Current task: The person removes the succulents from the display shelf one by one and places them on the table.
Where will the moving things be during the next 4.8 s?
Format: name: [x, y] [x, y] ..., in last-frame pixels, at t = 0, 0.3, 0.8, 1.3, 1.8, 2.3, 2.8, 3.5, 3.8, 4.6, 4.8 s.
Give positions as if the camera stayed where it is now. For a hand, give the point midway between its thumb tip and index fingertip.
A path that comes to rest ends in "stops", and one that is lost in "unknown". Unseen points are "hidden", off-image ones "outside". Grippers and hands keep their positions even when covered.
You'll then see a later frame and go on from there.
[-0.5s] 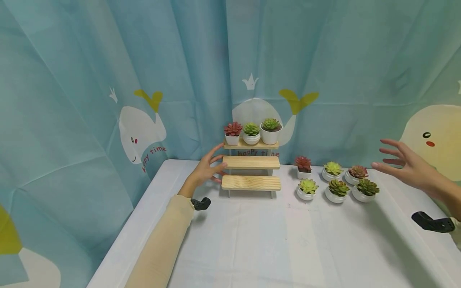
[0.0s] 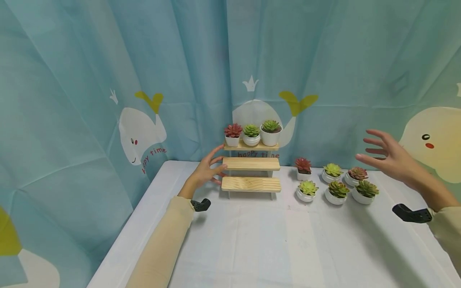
green succulent in large white pot: [271, 133] [271, 133] [271, 133] [271, 133] [271, 133] [271, 133] [270, 133] [271, 133] [271, 133] [283, 137] [289, 141]
right hand: [362, 142] [347, 137] [317, 131] [295, 129] [280, 128] [275, 128] [274, 127] [274, 128] [274, 128] [287, 131] [293, 136]

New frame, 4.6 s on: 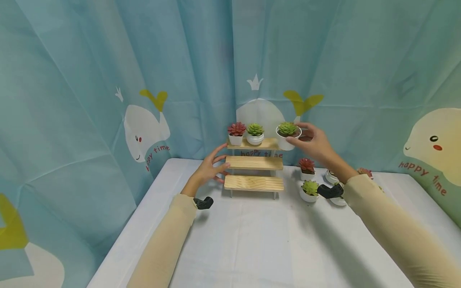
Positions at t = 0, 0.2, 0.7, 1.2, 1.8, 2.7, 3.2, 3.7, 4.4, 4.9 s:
green succulent in large white pot: [287, 136] [293, 140] [308, 154] [319, 170] [325, 193] [317, 216] stops
right hand: [291, 131] [297, 136] [313, 151] [324, 167] [329, 190] [323, 212] [321, 216] [322, 216] [322, 216] [325, 212]

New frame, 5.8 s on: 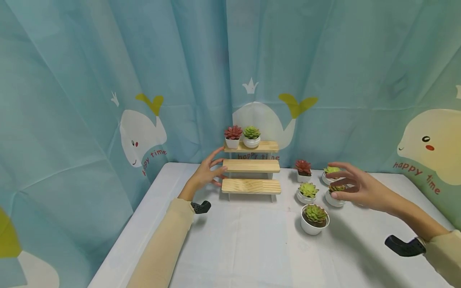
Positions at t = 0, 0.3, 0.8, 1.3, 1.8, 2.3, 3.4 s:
right hand: [329, 180] [329, 167] [319, 160] [301, 150] [281, 142] [266, 135] [253, 136]

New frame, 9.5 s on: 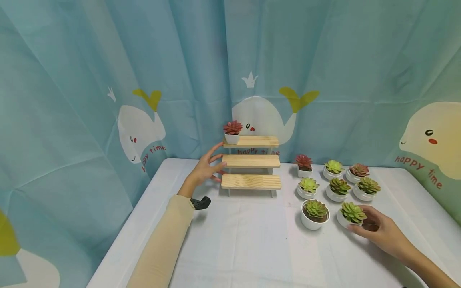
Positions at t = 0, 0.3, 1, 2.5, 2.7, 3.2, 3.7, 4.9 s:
right hand: [353, 217] [353, 217] [354, 217] [370, 203] [371, 197] [369, 181] [357, 169] [298, 140]

